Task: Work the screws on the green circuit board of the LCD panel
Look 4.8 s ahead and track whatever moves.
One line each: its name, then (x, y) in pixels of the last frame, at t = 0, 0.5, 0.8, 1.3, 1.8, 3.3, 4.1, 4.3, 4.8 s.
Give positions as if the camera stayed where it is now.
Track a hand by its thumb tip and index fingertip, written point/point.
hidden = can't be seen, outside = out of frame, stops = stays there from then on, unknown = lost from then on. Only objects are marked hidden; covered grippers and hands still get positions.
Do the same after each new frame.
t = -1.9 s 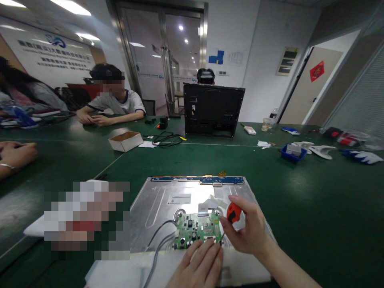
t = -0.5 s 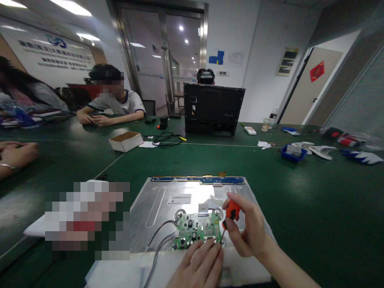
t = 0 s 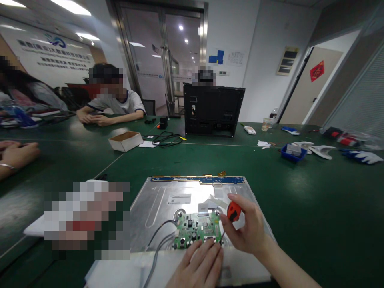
right hand: (226, 214)/(226, 199) (230, 214)/(226, 194) (225, 212)/(226, 195) (231, 215)/(227, 194) (226, 215)/(225, 195) (233, 216)/(226, 195) (229, 213)/(226, 198) (233, 218)/(225, 197) (226, 212)/(228, 197)

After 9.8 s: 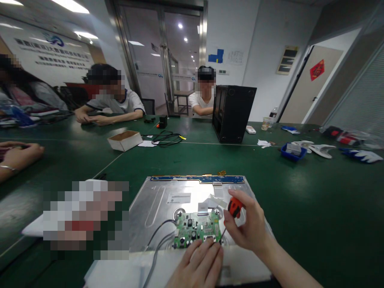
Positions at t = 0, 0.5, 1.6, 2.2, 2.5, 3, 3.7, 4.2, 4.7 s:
left hand: (223, 278)/(222, 254) (225, 283)/(222, 253) outside/(222, 254) outside/(222, 254) outside/(222, 253) outside/(222, 254) outside/(222, 253) stops

